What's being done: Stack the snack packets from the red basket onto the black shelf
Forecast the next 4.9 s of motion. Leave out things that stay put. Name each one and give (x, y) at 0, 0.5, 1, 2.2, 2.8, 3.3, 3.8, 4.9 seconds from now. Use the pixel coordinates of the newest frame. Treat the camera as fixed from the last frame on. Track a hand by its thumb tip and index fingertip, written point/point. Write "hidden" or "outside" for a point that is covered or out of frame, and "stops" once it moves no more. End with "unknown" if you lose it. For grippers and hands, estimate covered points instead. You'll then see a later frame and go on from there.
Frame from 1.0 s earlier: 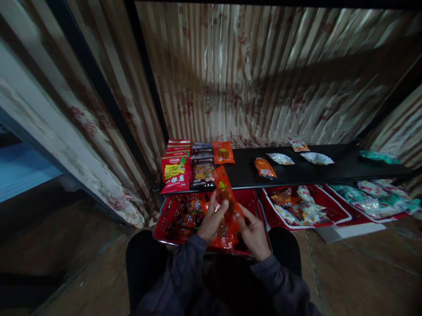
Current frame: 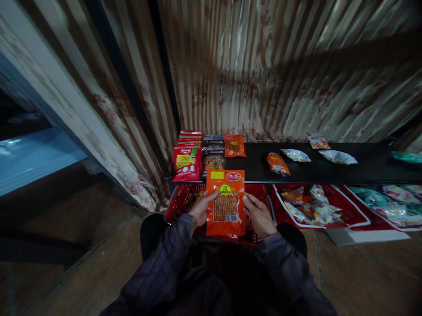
orange snack packet with clear window: (226, 204) (230, 209) (230, 210) (228, 192) (227, 188) (241, 191) (241, 200) (247, 183)
left hand: (220, 191)/(224, 192) (222, 196)/(224, 196) (221, 195)/(222, 195) (220, 194)/(220, 192) (224, 196)/(224, 196) (233, 199)/(240, 197) (224, 186)/(223, 186) (239, 186)/(236, 185)
right hand: (242, 196)/(238, 192) (243, 198)/(240, 198) (243, 198)/(241, 198) (241, 210)/(239, 204) (238, 204)/(239, 192) (243, 202)/(241, 193) (252, 203)/(248, 201) (257, 187)/(253, 187)

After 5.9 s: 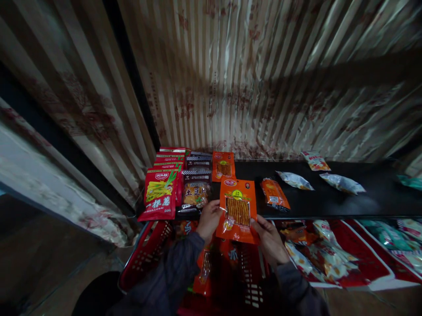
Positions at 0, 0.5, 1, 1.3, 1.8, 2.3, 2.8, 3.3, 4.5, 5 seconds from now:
orange snack packet with clear window: (237, 210) (229, 171) (224, 169) (224, 170) (225, 173) (225, 173) (226, 173) (226, 173) hidden (225, 175)
left hand: (226, 210)/(226, 203) (228, 182)/(226, 174) (229, 182)/(225, 172) (230, 185)/(224, 174) (202, 175)/(198, 167) (199, 174)/(194, 166) (199, 171)/(195, 164) (199, 171)/(197, 164) (198, 182)/(197, 175) (161, 170)/(157, 166)
right hand: (249, 219)/(246, 213) (237, 176)/(237, 173) (233, 175)/(232, 173) (234, 178)/(235, 172) (217, 166)/(218, 164) (209, 161)/(211, 161) (211, 160)/(215, 161) (208, 158)/(208, 160) unknown

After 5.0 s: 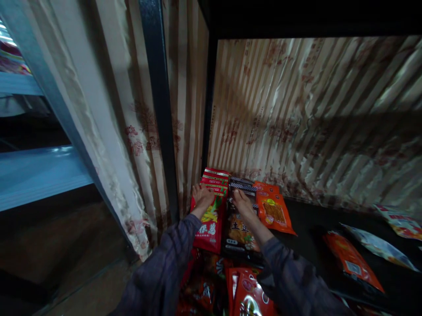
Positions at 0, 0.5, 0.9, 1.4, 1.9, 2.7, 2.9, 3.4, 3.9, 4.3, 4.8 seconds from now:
orange snack packet with clear window: (274, 212) (274, 212) (274, 212) (274, 212) (274, 212) (273, 201) (272, 201) (271, 203) stops
left hand: (210, 189)/(205, 184) (208, 187)/(203, 183) (211, 179)/(205, 177) (211, 178)/(207, 175) (219, 178)/(213, 172) (275, 216)/(265, 203) (275, 214)/(266, 201) (271, 212)/(264, 202) stops

